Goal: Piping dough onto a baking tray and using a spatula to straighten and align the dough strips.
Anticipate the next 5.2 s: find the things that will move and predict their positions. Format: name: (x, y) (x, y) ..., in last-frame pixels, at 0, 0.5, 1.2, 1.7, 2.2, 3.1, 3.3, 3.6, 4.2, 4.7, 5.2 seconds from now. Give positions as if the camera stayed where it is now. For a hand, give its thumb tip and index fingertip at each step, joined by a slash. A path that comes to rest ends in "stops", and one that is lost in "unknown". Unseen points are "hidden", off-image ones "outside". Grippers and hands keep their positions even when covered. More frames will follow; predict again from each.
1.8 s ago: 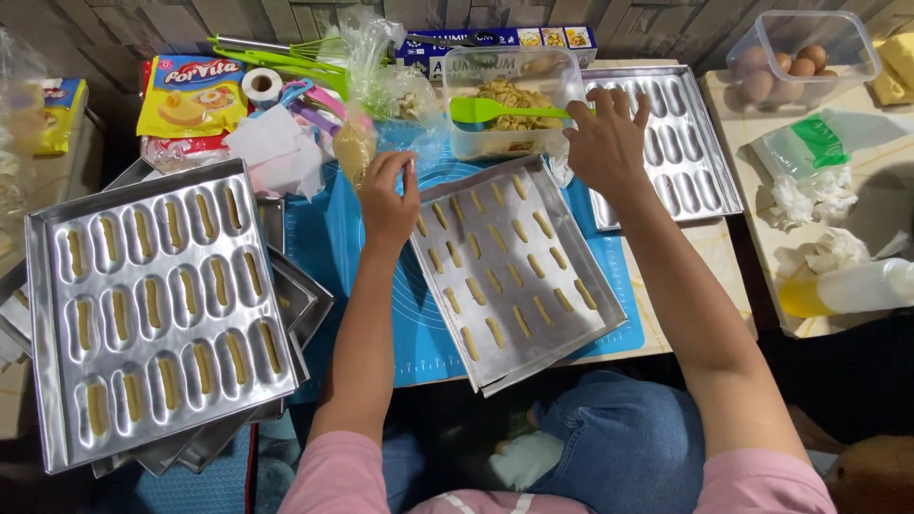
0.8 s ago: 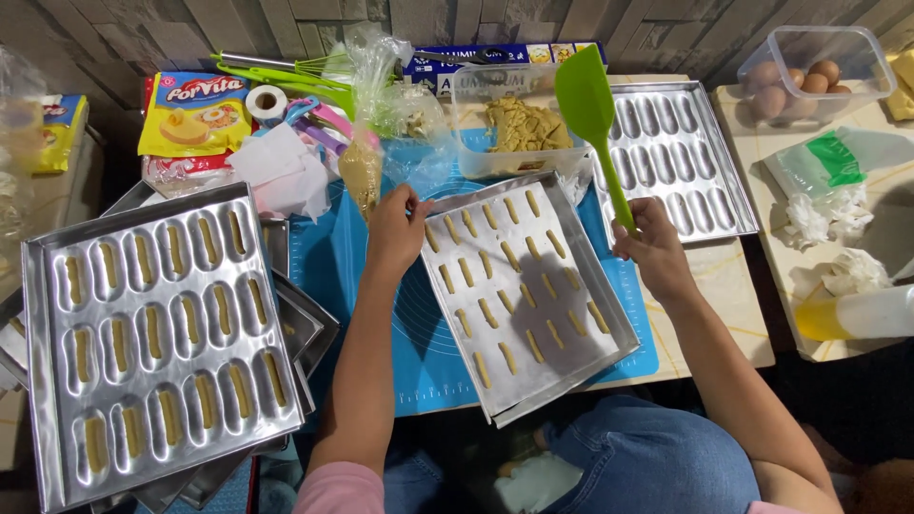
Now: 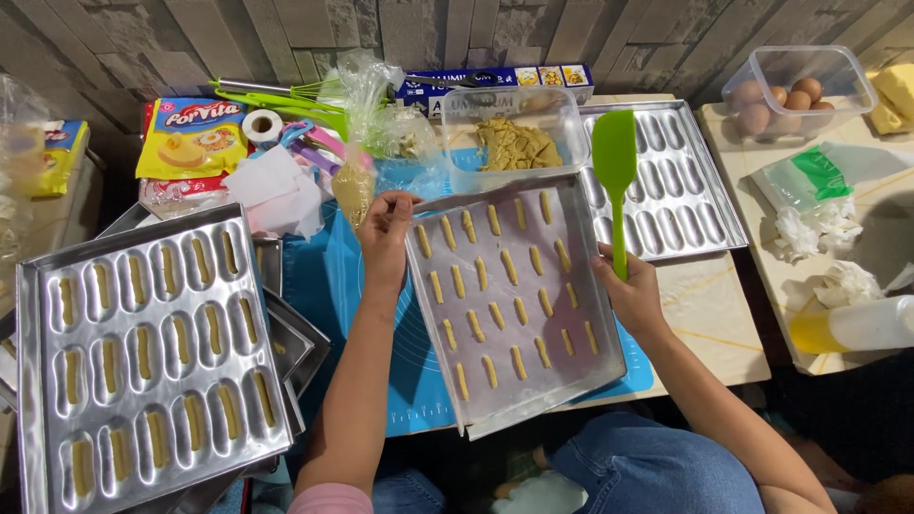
green silicone spatula: (617, 203) (618, 154) (546, 228) (607, 257) (574, 291) (547, 302) (549, 301) (552, 305) (570, 295) (685, 127) (677, 204)
flat lined baking tray with dough strips: (514, 297) (500, 250) (496, 246) (496, 249) (500, 251) (508, 255) (508, 256) (508, 255) (510, 259) stops
left hand: (404, 189)/(418, 198) (401, 206)/(430, 205) (401, 204)/(435, 200) (397, 208)/(434, 202) (402, 216)/(441, 205) (408, 228)/(447, 215) (410, 229)/(449, 218) (407, 226)/(447, 216) (413, 232)/(453, 224) (423, 236)/(460, 224) (424, 234)/(459, 225)
right hand: (596, 262)/(599, 254) (590, 214)/(590, 201) (597, 269)/(578, 240) (634, 290)/(593, 289) (572, 317)/(561, 299) (529, 351)/(526, 317) (529, 349)/(529, 316) (537, 345)/(528, 311) (558, 321)/(547, 296) (690, 108)/(670, 124) (689, 200)/(663, 198)

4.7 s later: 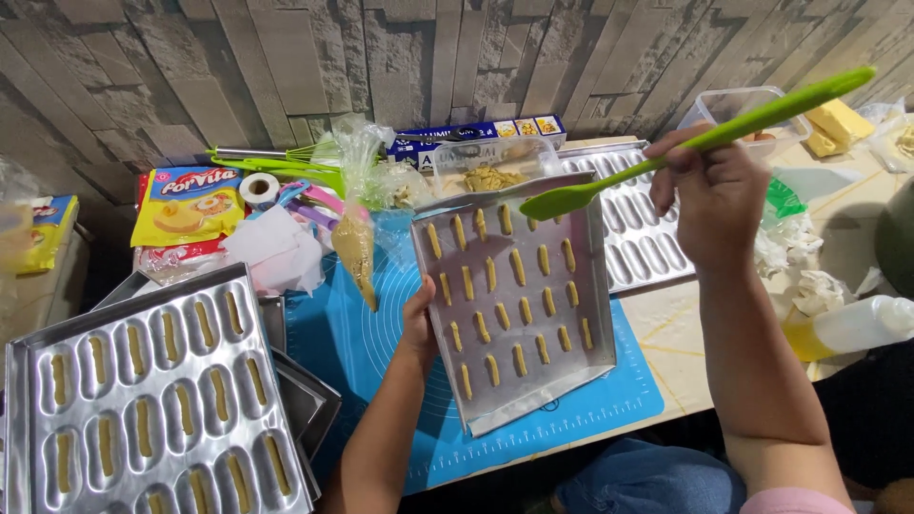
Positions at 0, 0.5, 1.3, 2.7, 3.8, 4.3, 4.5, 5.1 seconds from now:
green silicone spatula: (671, 157) (677, 224) (587, 264) (610, 316) (587, 301) (574, 308) (574, 305) (604, 323)
right hand: (673, 141)/(657, 156) (687, 219)/(661, 221) (588, 264)/(568, 264) (608, 334)/(602, 323) (588, 324)/(582, 309) (577, 337)/(572, 320) (579, 333)/(572, 313) (606, 345)/(601, 329)

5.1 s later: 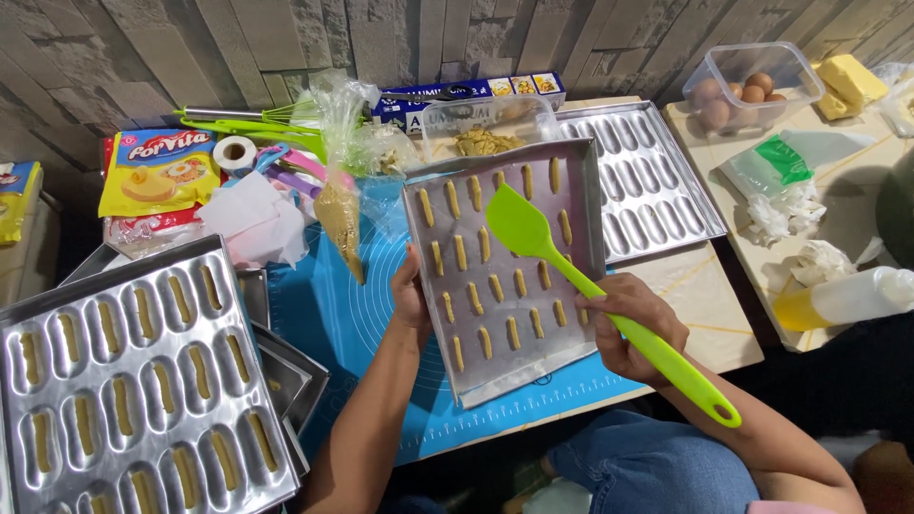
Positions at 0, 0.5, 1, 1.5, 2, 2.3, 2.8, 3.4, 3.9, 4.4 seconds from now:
green silicone spatula: (598, 297) (660, 325) (629, 310) (642, 305) (642, 295) (639, 295) (593, 318) (620, 304) (682, 311) (668, 312)
right hand: (599, 319)/(595, 304) (668, 329)/(660, 321) (632, 304)/(626, 299) (650, 300)/(639, 296) (653, 293)/(644, 287) (642, 300)/(632, 292) (587, 336)/(579, 320) (622, 309)/(611, 308) (687, 307)/(673, 300) (661, 302)/(653, 301)

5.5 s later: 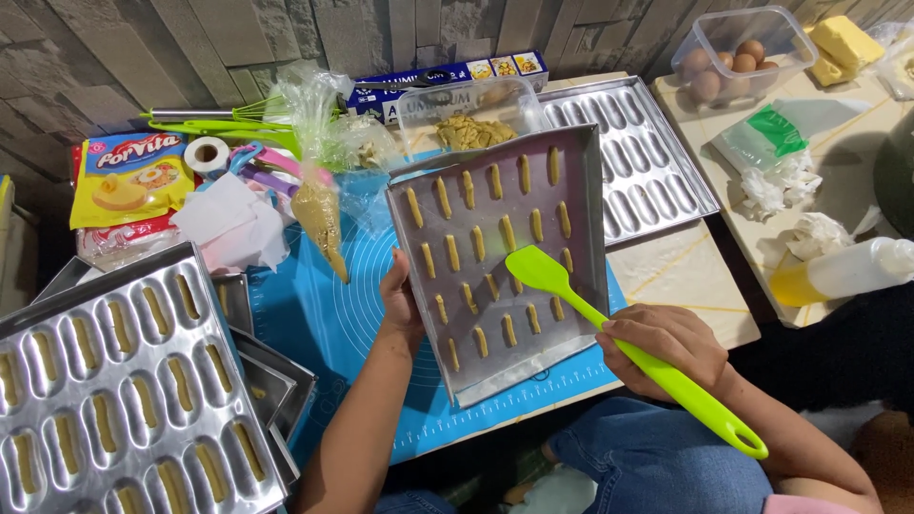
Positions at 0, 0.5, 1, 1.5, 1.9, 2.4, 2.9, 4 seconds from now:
green silicone spatula: (614, 334) (655, 321) (670, 313) (680, 291) (679, 279) (692, 300) (685, 296) (604, 332)
right hand: (606, 343)/(604, 331) (641, 318)/(644, 311) (656, 309)/(660, 309) (666, 286)/(670, 287) (662, 273)/(672, 270) (674, 295)/(685, 292) (665, 287)/(675, 287) (608, 329)/(592, 324)

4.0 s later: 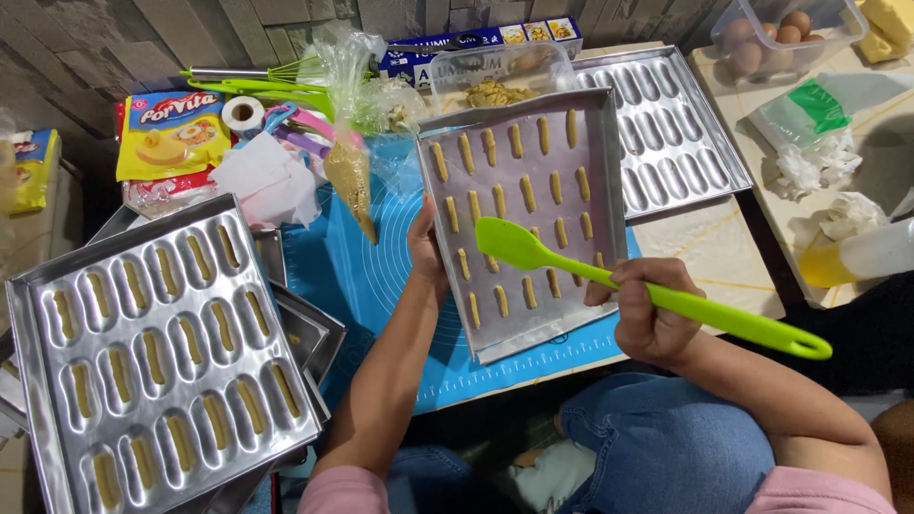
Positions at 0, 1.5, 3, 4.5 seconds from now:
green silicone spatula: (628, 284) (601, 274) (620, 283) (619, 279)
right hand: (633, 281)/(617, 278) (600, 269)/(584, 268) (612, 275)/(597, 274) (611, 270)/(597, 269)

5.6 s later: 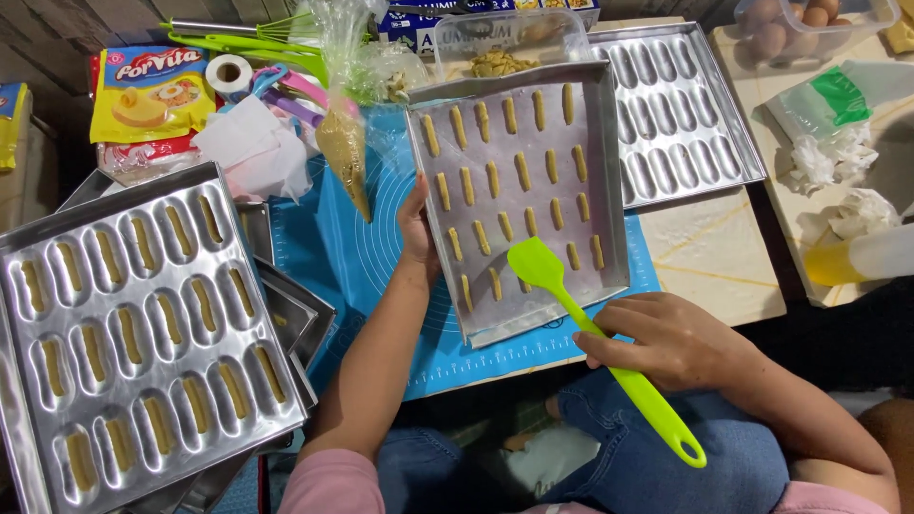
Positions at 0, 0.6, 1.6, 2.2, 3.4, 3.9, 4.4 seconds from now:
green silicone spatula: (597, 337) (607, 336) (593, 337) (597, 336) (615, 310) (614, 309) (667, 292)
left hand: (416, 173)/(446, 161) (419, 177)/(453, 164) (421, 175)/(451, 168) (424, 175)/(452, 163) (422, 173)/(448, 158) (419, 173)/(448, 157) (435, 187)/(446, 176)
right hand: (595, 353)/(576, 346) (597, 357)/(583, 345) (578, 356)/(568, 343) (583, 356)/(569, 339) (593, 310)/(592, 301) (593, 307)/(592, 298) (643, 285)/(636, 278)

